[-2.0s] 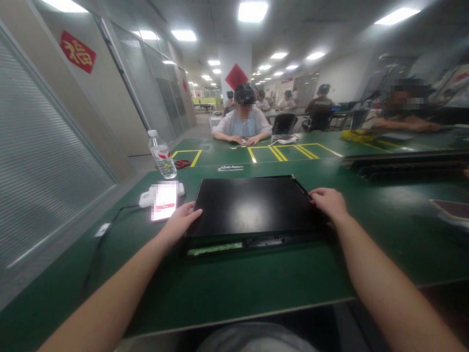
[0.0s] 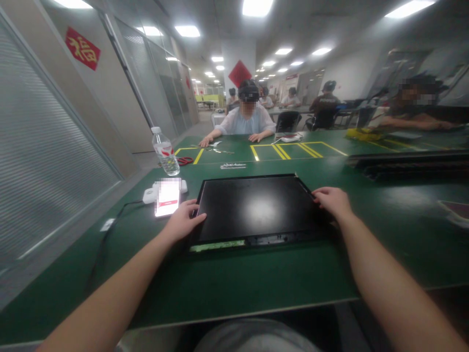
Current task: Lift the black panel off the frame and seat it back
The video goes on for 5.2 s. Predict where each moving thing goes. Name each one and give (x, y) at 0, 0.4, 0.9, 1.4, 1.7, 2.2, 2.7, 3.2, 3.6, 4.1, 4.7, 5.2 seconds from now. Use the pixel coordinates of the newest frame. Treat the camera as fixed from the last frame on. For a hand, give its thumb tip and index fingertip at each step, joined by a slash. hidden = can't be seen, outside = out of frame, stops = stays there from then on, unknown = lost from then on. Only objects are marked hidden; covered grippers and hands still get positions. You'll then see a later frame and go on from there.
right hand: (317, 196)/(311, 196) (316, 196)/(311, 196) (317, 196)/(312, 196) (317, 196)/(312, 197) (318, 197)/(313, 197) (318, 198)/(313, 199) (317, 197)/(313, 201) (317, 198)/(314, 203) (316, 198)/(315, 204) (318, 198)/(316, 204) (319, 205)/(314, 204) (325, 208)/(318, 205)

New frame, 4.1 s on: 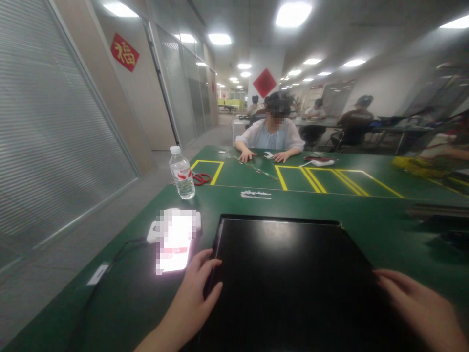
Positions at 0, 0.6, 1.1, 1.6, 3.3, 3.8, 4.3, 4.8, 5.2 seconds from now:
black flat panel: (287, 276) (283, 276) (280, 275) (278, 270) (286, 264) (286, 265) (286, 261) stops
left hand: (214, 280)/(221, 265) (216, 271)/(219, 261) (215, 265)/(216, 255) (213, 263)/(215, 253) (214, 260)/(220, 247) (215, 260)/(214, 244) (216, 252)/(212, 238) (221, 259)/(213, 236) (223, 258)/(222, 245)
right hand: (383, 275)/(375, 279) (389, 292)/(375, 281) (398, 299)/(381, 285) (382, 275)/(369, 270) (371, 267)/(360, 256) stops

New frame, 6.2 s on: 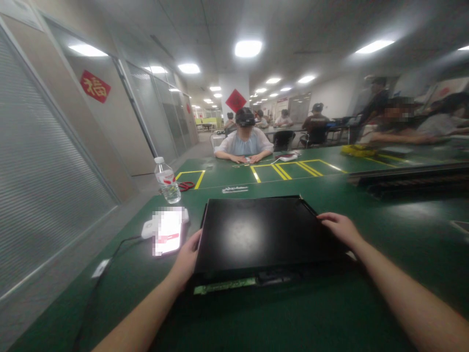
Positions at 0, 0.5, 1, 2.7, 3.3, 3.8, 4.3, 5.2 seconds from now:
black flat panel: (262, 231) (262, 231) (260, 234) hidden (347, 200) (339, 200) (339, 199) (275, 219)
left hand: (217, 244)/(212, 231) (215, 243)/(212, 232) (207, 239)/(206, 231) (204, 251)/(212, 239) (205, 252)/(213, 241) (205, 252)/(212, 241) (204, 251)/(212, 242) (192, 230)/(203, 226)

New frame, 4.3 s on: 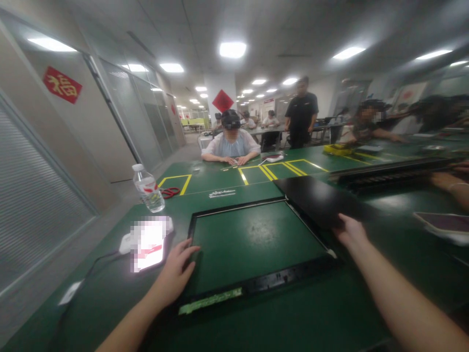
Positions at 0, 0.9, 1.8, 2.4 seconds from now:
black flat panel: (321, 198) (262, 222) (245, 229) (248, 235)
left hand: (191, 261)/(199, 250) (177, 241)/(189, 234) (184, 246)/(186, 232) (193, 255)/(189, 242)
right hand: (335, 210)/(344, 209) (314, 217)/(312, 215) (312, 217)/(311, 209) (316, 215)/(311, 213)

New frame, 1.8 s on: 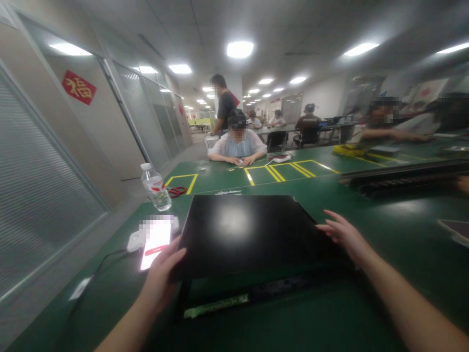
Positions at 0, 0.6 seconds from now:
left hand: (190, 247)/(192, 232) (199, 256)/(194, 242)

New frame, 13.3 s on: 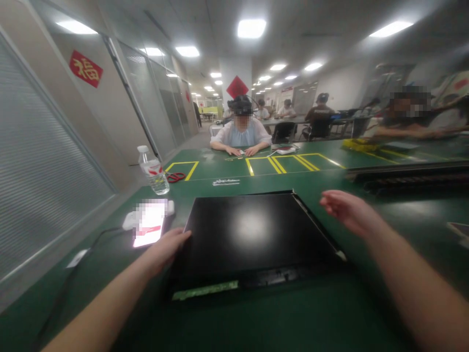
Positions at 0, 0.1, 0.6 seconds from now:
right hand: (322, 195)/(318, 197) (319, 200)/(316, 200) (312, 219)/(306, 219)

